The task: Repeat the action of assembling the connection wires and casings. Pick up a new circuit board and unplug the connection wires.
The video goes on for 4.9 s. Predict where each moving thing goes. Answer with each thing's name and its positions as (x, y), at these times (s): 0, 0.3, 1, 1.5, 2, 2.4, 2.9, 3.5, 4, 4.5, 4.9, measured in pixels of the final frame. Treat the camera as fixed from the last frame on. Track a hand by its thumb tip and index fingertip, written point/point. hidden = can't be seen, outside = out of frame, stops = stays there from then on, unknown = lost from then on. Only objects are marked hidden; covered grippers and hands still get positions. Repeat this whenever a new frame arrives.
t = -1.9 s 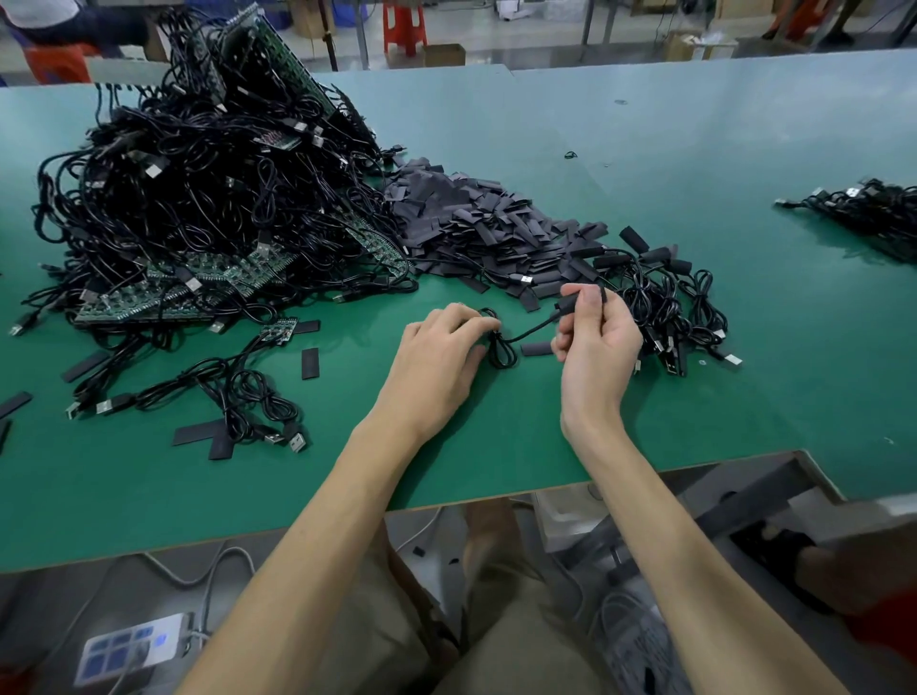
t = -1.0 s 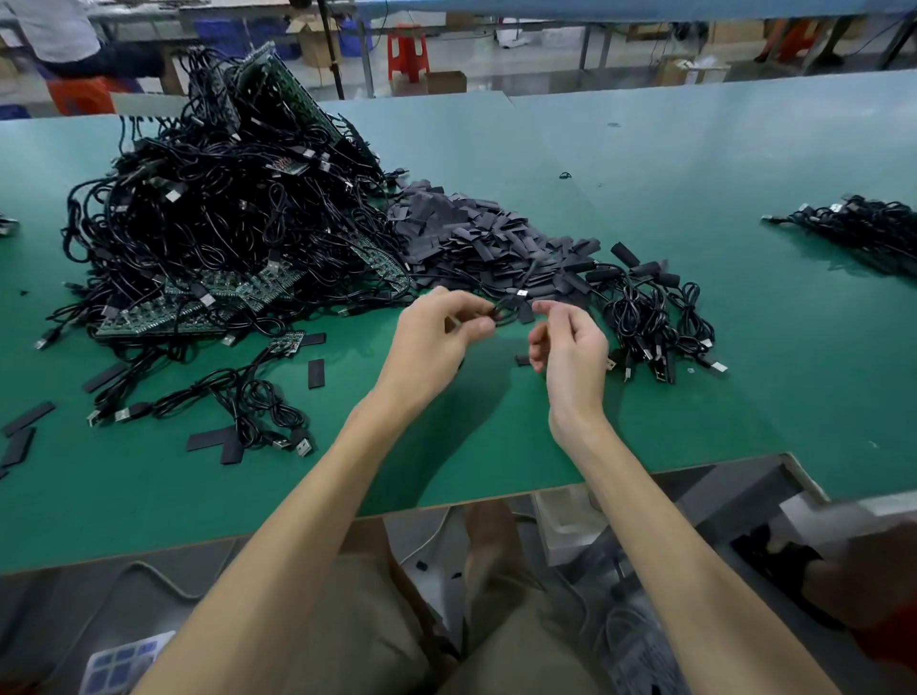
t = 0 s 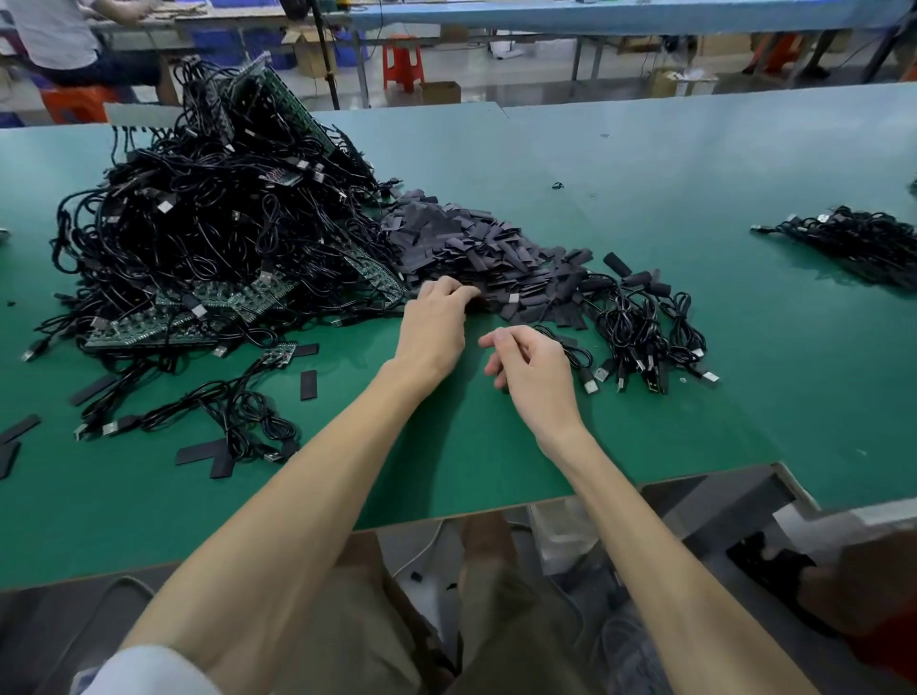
green circuit board panel with cables: (372, 272) (372, 272) (377, 278) (373, 280) (373, 289) (392, 256) (458, 331) (472, 332) (498, 313) stops
left hand: (455, 316)/(473, 287) (460, 310)/(459, 301) (467, 345)/(475, 331) (412, 342)/(417, 307) (401, 332)/(378, 304) (407, 281)/(399, 265) (487, 381)/(480, 356) (400, 318)/(419, 299) (378, 289)/(364, 252) (379, 275)/(349, 231) (385, 264)/(362, 275)
right hand: (502, 332)/(481, 346) (504, 331)/(484, 344) (491, 335)/(500, 320) (504, 325)/(499, 343) (529, 312)/(509, 344) (525, 308)/(490, 328) (477, 332)/(462, 336) (495, 334)/(487, 328) (535, 314)/(522, 310) (543, 313)/(527, 312) (543, 316)/(526, 312)

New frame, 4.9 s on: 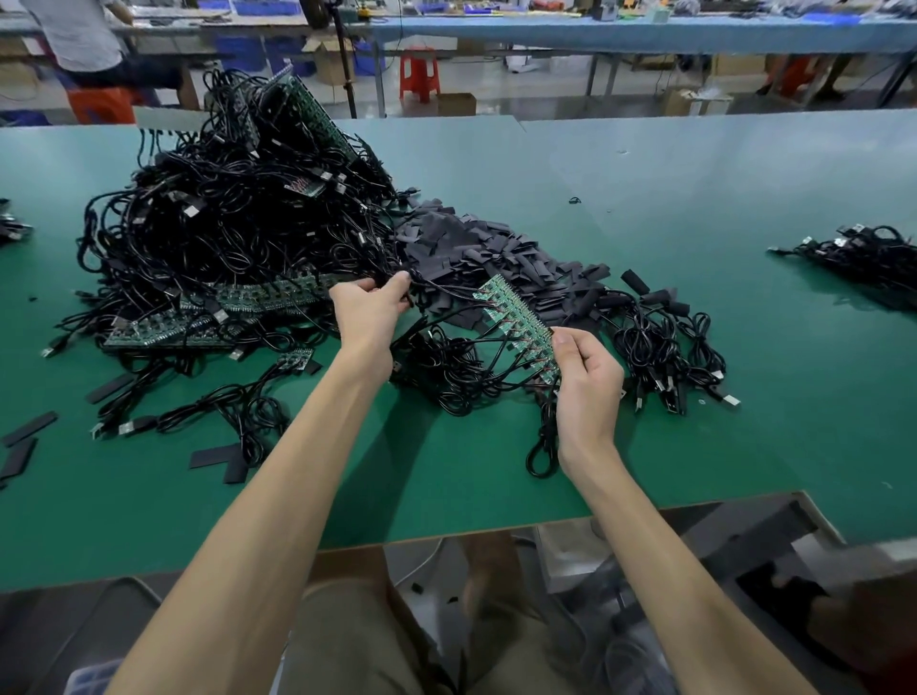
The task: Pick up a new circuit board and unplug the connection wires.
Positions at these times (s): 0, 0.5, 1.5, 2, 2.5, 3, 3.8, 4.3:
green circuit board panel with cables: (519, 328) (509, 335) (514, 335) (528, 331) (517, 337) (513, 350) (519, 355) (525, 357)
left hand: (403, 275)/(379, 285) (401, 304)/(394, 305) (439, 324)/(407, 310) (415, 326)/(374, 302) (465, 298)/(463, 327) (473, 304)/(473, 307) (481, 255)/(482, 257) (467, 108)/(471, 99)
right hand: (561, 333)/(545, 329) (549, 335)/(532, 335) (554, 333)/(537, 333) (567, 331)/(552, 329) (551, 333)/(535, 332) (501, 349)/(506, 349) (502, 351)/(511, 367) (504, 349)/(514, 362)

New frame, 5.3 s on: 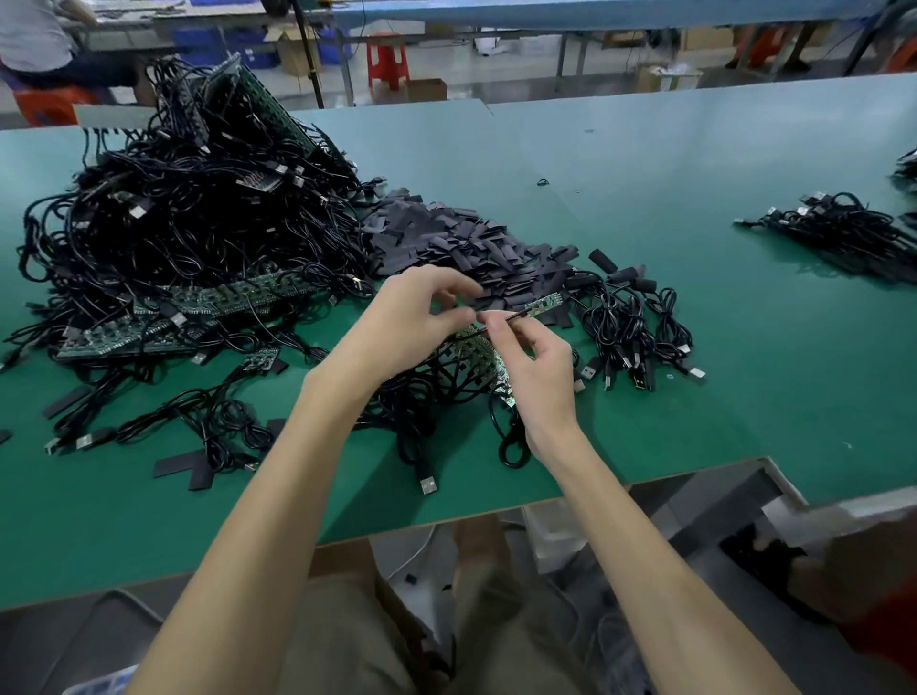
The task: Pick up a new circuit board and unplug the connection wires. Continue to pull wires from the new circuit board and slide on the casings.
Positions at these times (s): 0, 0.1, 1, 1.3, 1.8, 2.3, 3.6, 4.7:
green circuit board panel with cables: (494, 365) (493, 368) (461, 360) (423, 353) (359, 341) stops
black USB cable with small circuit board: (509, 315) (490, 328) (528, 242) (499, 301) (459, 318) (435, 301) (463, 313) (463, 305)
left hand: (468, 315)/(482, 294) (462, 352)/(468, 324) (497, 272)/(497, 280) (494, 305)/(495, 307) (453, 316)/(446, 323) (433, 302)/(432, 301) (446, 333)/(461, 301) (459, 305)/(458, 295)
right hand: (494, 314)/(482, 315) (497, 315)/(481, 317) (471, 355)/(472, 331) (471, 359)/(471, 328) (490, 342)/(495, 309) (489, 323)/(502, 282) (525, 312)/(510, 297) (515, 306)/(510, 300)

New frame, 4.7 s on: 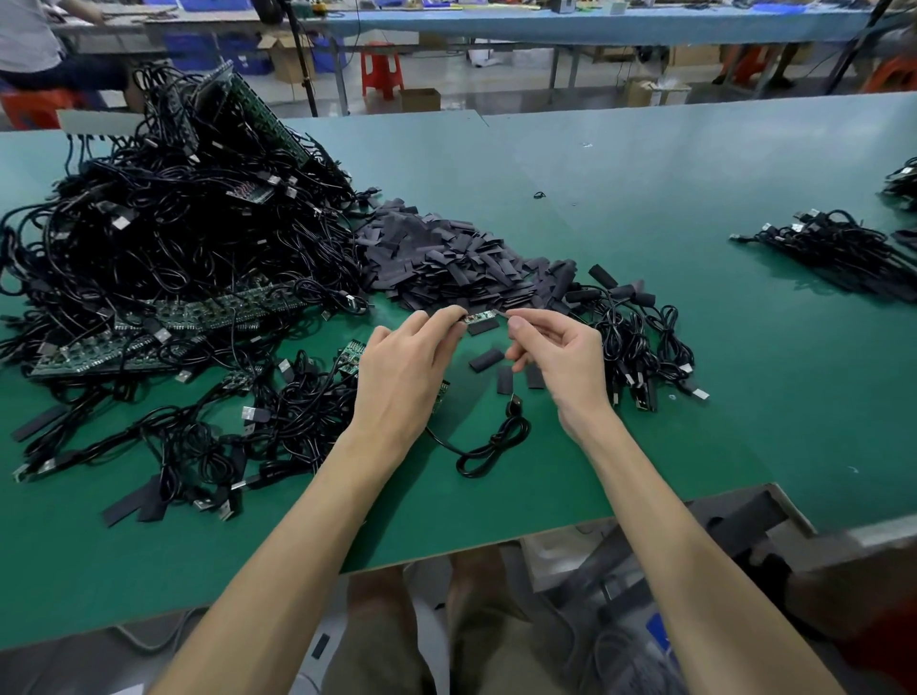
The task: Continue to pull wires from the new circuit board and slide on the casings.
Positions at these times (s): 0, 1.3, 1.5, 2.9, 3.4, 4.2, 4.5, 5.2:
black USB cable with small circuit board: (460, 322) (458, 327) (460, 332) (465, 334) (462, 329) (466, 332) (463, 331) (456, 343)
flat black casing sleeve: (509, 321) (508, 321) (509, 329) (518, 322) (517, 321) (514, 325) (509, 330) (500, 345)
left hand: (455, 323)/(455, 312) (452, 324)/(451, 323) (456, 329)/(454, 325) (461, 332)/(458, 334) (453, 325)/(451, 328) (464, 335)/(468, 321) (455, 329)/(464, 326) (467, 337)/(473, 333)
right hand: (513, 323)/(508, 318) (514, 326)/(512, 321) (505, 338)/(499, 322) (519, 321)/(506, 323) (515, 319)/(502, 322) (503, 330)/(501, 318) (496, 336)/(497, 321) (483, 355)/(485, 338)

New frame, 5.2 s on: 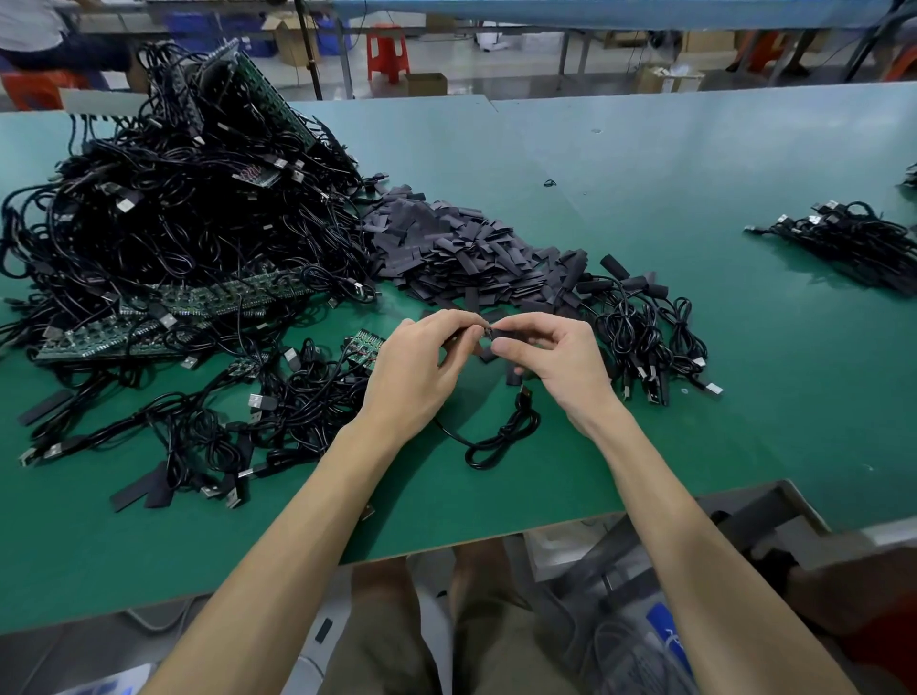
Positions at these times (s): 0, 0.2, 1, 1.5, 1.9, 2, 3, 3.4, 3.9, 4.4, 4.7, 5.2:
left hand: (477, 327)/(483, 323) (484, 333)/(491, 324) (483, 339)/(480, 329) (486, 346)/(478, 340) (486, 347)/(481, 340) (484, 348)/(481, 340) (478, 350)/(485, 342) (476, 344)/(483, 340) (477, 347)/(483, 340) (480, 345)/(479, 338) stops
right hand: (493, 346)/(495, 329) (495, 343)/(496, 327) (496, 345)/(495, 332) (494, 349)/(491, 334) (492, 350)/(491, 333) (491, 352)/(491, 331) (487, 353)/(490, 337) (486, 356)/(487, 344) (485, 357)/(486, 341) (489, 348)/(500, 323) (491, 348)/(500, 333) (506, 326)/(504, 327)

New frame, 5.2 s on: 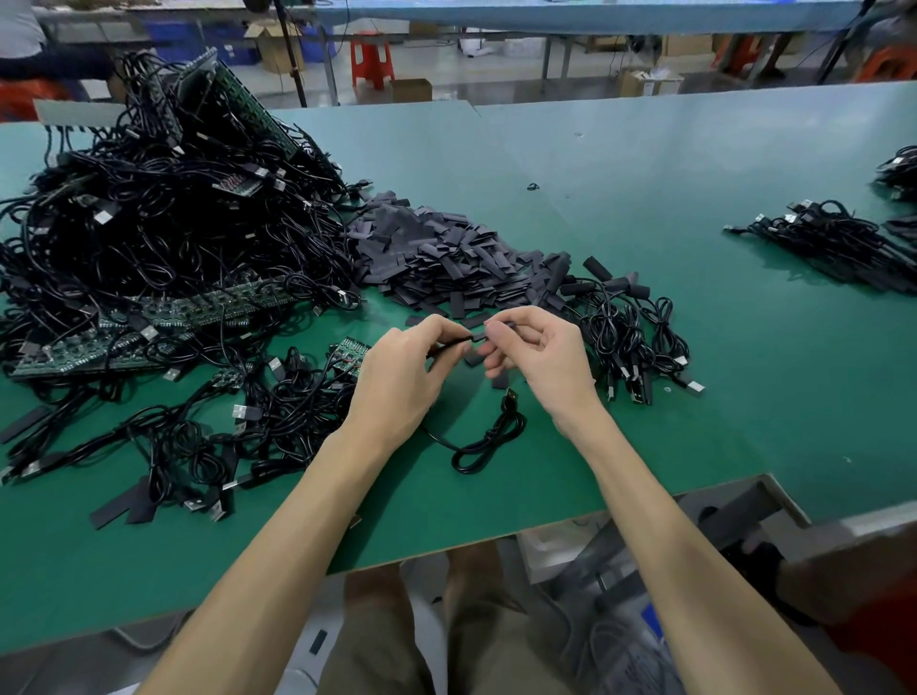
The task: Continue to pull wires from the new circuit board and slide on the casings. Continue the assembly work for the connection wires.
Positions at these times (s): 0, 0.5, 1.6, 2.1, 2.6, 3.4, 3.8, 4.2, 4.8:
green circuit board panel with cables: (348, 358) (348, 358) (348, 358) (389, 377) (465, 383) (477, 384) (486, 393) (493, 394) (492, 381)
black USB cable with small circuit board: (456, 342) (482, 324) (532, 285) (563, 313) (563, 313) (563, 313) (563, 313) hidden hidden
flat black casing sleeve: (503, 330) (547, 300) hidden hidden hidden hidden hidden hidden hidden
small circuit board edge scrap: hidden hidden hidden hidden hidden (431, 323) (501, 281) (514, 329) hidden
left hand: (465, 347)/(463, 336) (464, 355)/(463, 329) (491, 291)/(514, 278) (371, 349)/(344, 331) (445, 356)/(431, 342) (451, 336)/(434, 333) (514, 303)/(495, 295) (522, 348)/(514, 331) (418, 342)/(423, 335)
right hand: (491, 329)/(489, 330) (559, 293)/(548, 311) (475, 357)/(480, 342) (471, 357)/(472, 349) (461, 353)/(459, 352) (467, 356)/(471, 366) (460, 356)/(466, 338) (489, 364)/(472, 341) (493, 322)/(491, 344)

